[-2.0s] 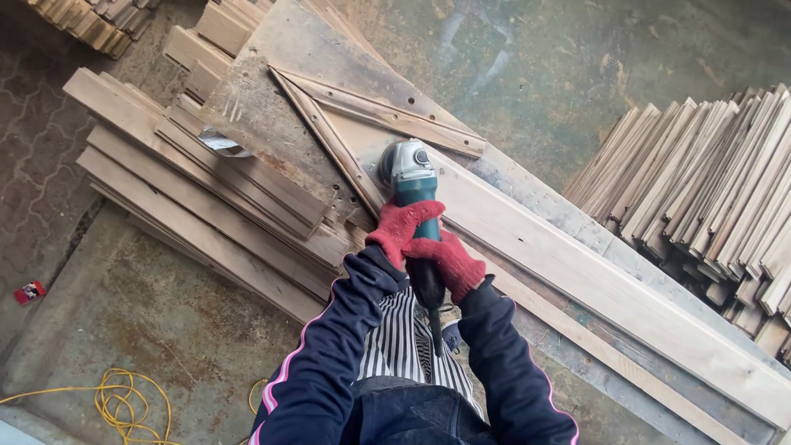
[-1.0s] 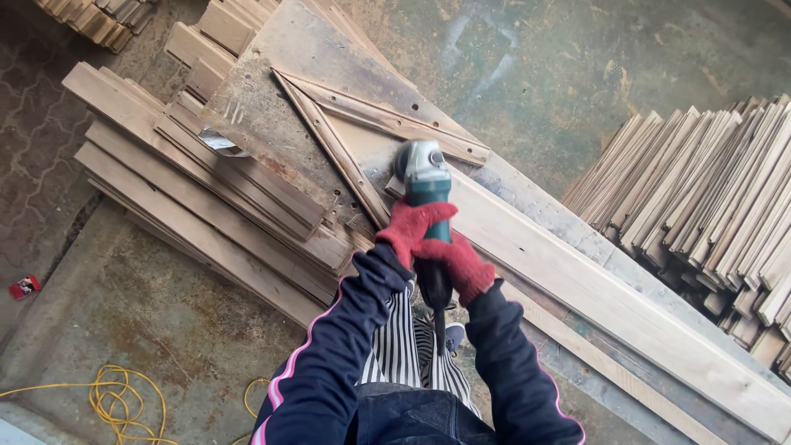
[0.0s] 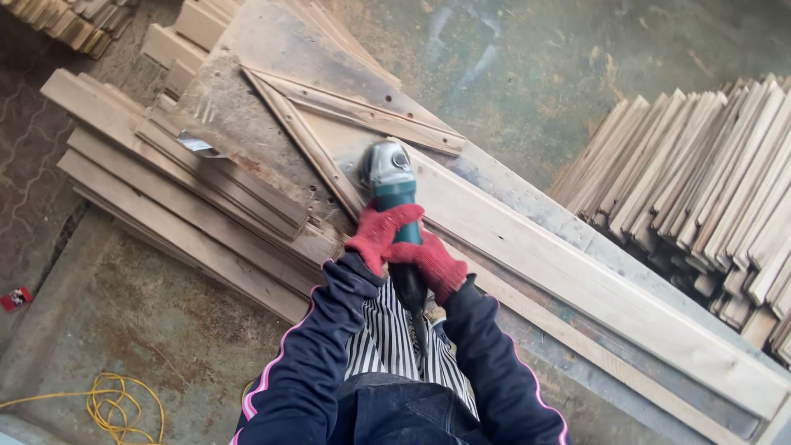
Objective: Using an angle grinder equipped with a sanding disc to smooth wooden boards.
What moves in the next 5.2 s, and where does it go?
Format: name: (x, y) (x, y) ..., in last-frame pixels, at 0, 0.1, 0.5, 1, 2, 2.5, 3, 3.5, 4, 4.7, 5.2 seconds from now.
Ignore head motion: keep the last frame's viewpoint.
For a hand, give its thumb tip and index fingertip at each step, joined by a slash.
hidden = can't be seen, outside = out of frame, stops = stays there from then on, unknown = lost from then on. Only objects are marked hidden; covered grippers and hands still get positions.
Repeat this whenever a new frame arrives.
teal angle grinder: (397, 206) (417, 210) (588, 333) (461, 265) outside outside outside (453, 251) (388, 200) (388, 203) (380, 217)
long pale wooden board: (576, 274) (576, 274) (576, 274) (576, 274) (562, 275) (514, 260) (553, 281) stops
left hand: (417, 208)/(399, 201) (436, 211)/(417, 203) (609, 346)/(587, 318) (475, 262)/(454, 245) (769, 414)/(778, 394) (741, 439)/(746, 415) outside/(714, 394) (476, 272)/(470, 254) (417, 225)/(425, 210) (409, 226)/(415, 221) (412, 229)/(417, 220)
right hand: (386, 251)/(395, 244) (403, 253)/(411, 245) (558, 360)/(559, 349) (466, 316)/(471, 305) outside unknown

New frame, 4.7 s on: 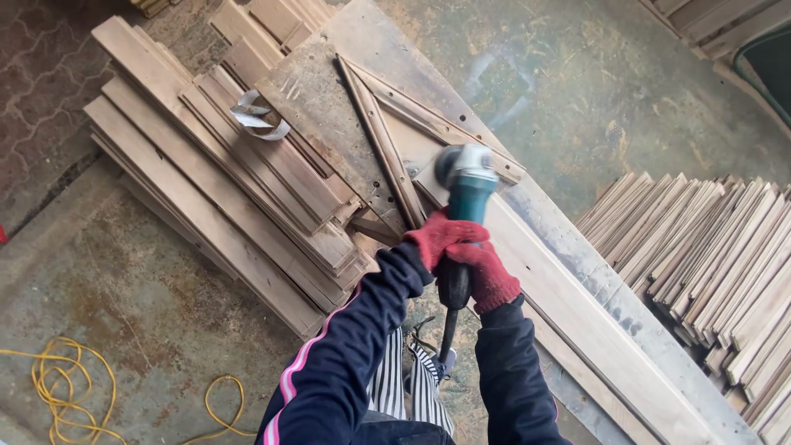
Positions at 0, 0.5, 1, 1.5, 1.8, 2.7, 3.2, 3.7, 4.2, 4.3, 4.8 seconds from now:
teal angle grinder: (466, 210) (455, 223) (451, 224) (515, 281) (541, 323) (578, 341) (557, 307) (500, 251) (570, 356) (546, 323) (522, 288)
left hand: (474, 237)/(479, 234) (477, 241)/(480, 233) (465, 257)/(460, 240) (524, 310)/(521, 299) (528, 317)/(524, 304) (586, 371)/(574, 357) (559, 330)/(559, 324) (476, 272)/(482, 257) (526, 369)/(553, 359) (514, 344)/(530, 334) (497, 297)/(501, 288)
right hand: (441, 257)/(445, 243) (438, 278)/(437, 263) (446, 279)/(444, 263) (492, 321)/(489, 303) (510, 348)/(508, 330) (543, 370)/(547, 361) (532, 336)/(537, 324) (503, 298)/(499, 282) (540, 386)/(547, 369) (523, 365)/(526, 347) (532, 339)/(529, 323)

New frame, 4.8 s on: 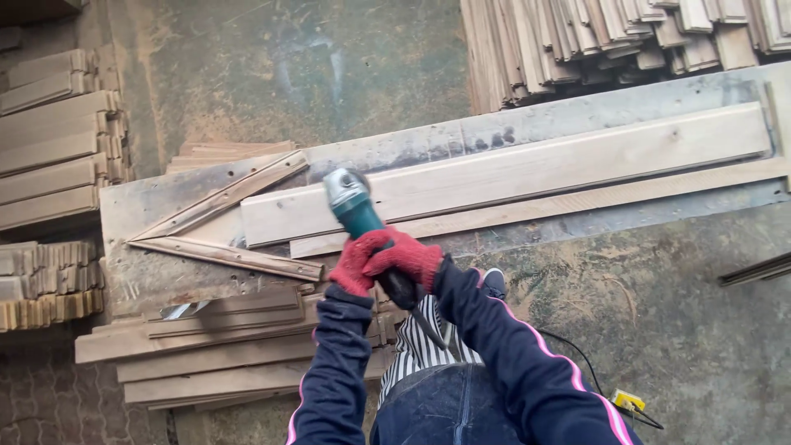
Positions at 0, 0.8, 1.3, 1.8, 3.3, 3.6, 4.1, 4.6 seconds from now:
teal angle grinder: (365, 227) (497, 208) (335, 240) (549, 201) (454, 208) (410, 215) (384, 215) (582, 203)
left hand: (383, 240)/(383, 230) (514, 219)/(503, 214) (355, 232)/(354, 231) (570, 199)/(554, 190) (478, 211)/(472, 202) (431, 205)/(417, 201) (402, 207)/(391, 206) (616, 208)/(583, 194)
right hand: (368, 270)/(364, 259) (497, 261)/(490, 245) (334, 275)/(335, 259) (539, 237)/(539, 222) (438, 253)/(442, 238) (398, 257)/(403, 242) (386, 252)/(390, 240) (579, 248)/(576, 232)

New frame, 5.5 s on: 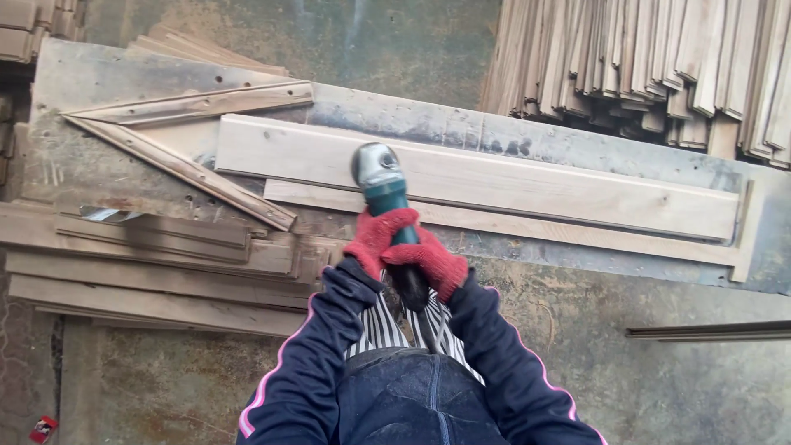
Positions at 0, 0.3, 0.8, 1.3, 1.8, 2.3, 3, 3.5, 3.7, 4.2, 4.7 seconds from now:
teal angle grinder: (391, 213) (556, 241) (482, 230) (536, 243) (519, 247) (396, 224) (519, 244) (378, 214) (455, 219) (525, 242) (339, 207)
left hand: (415, 213)/(399, 206) (586, 254)/(561, 234) (501, 249)/(490, 224) (556, 249)/(534, 236) (542, 253)/(521, 238) (414, 218)/(404, 213) (550, 254)/(526, 237) (406, 211)/(388, 207) (477, 221)/(462, 214) (549, 249)/(526, 232) (365, 202)/(349, 199)
right hand: (377, 258)/(385, 241) (536, 277)/(538, 263) (474, 277)/(478, 257) (514, 280)/(520, 266) (496, 286)/(503, 269) (392, 272)/(398, 254) (501, 284)/(505, 269) (379, 262)/(384, 244) (442, 265)/(445, 246) (507, 281)/(511, 265) (336, 254)/(343, 238)

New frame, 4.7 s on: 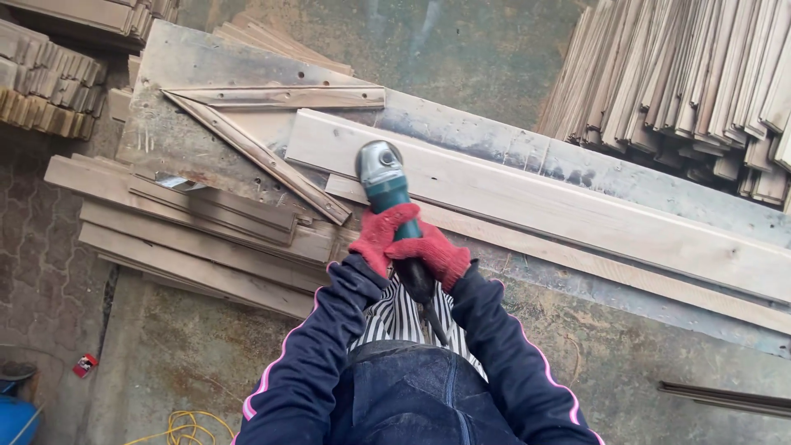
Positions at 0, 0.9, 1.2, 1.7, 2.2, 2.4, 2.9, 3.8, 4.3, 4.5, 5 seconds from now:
teal angle grinder: (394, 209) (440, 207) (538, 232) (529, 232) (391, 187) (476, 209) (420, 199) (567, 258) (379, 195) (365, 184) (435, 208)
left hand: (419, 208)/(403, 202) (465, 208)/(451, 203) (563, 244)/(547, 228) (552, 238)/(534, 221) (415, 186)/(402, 182) (497, 218)/(487, 206) (447, 203)/(434, 195) (594, 275)/(570, 249) (400, 192)/(389, 184) (386, 181)/(375, 178) (460, 210)/(448, 199)
right hand: (387, 254)/(395, 239) (432, 250)/(436, 235) (516, 271)/(518, 256) (513, 271)/(514, 254) (377, 228)/(386, 216) (448, 249)/(455, 235) (405, 243)/(411, 226) (544, 295)/(547, 282) (362, 232)/(370, 221) (352, 223)/(364, 213) (407, 244)/(416, 232)

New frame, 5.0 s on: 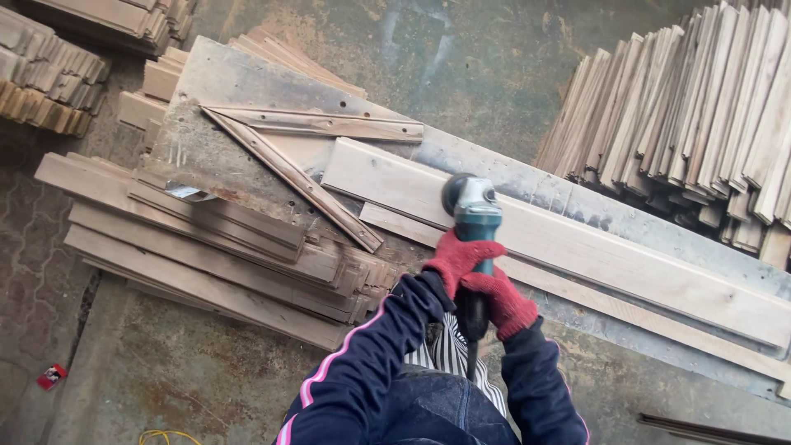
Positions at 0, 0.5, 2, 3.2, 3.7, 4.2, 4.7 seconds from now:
teal angle grinder: (475, 244) (437, 206) (629, 313) (554, 268) (602, 300) (424, 239) (564, 278)
left hand: (496, 246)/(480, 233) (457, 215)/(447, 204) (667, 332)/(637, 309) (572, 280)/(557, 263) (636, 321)/(605, 292) (440, 239)/(428, 231) (572, 293)/(556, 271)
right hand: (453, 280)/(458, 266) (422, 245)/(426, 232) (612, 340)/(598, 332) (537, 303)/(536, 289) (584, 336)/(581, 322) (418, 281)/(421, 267) (551, 313)/(552, 300)

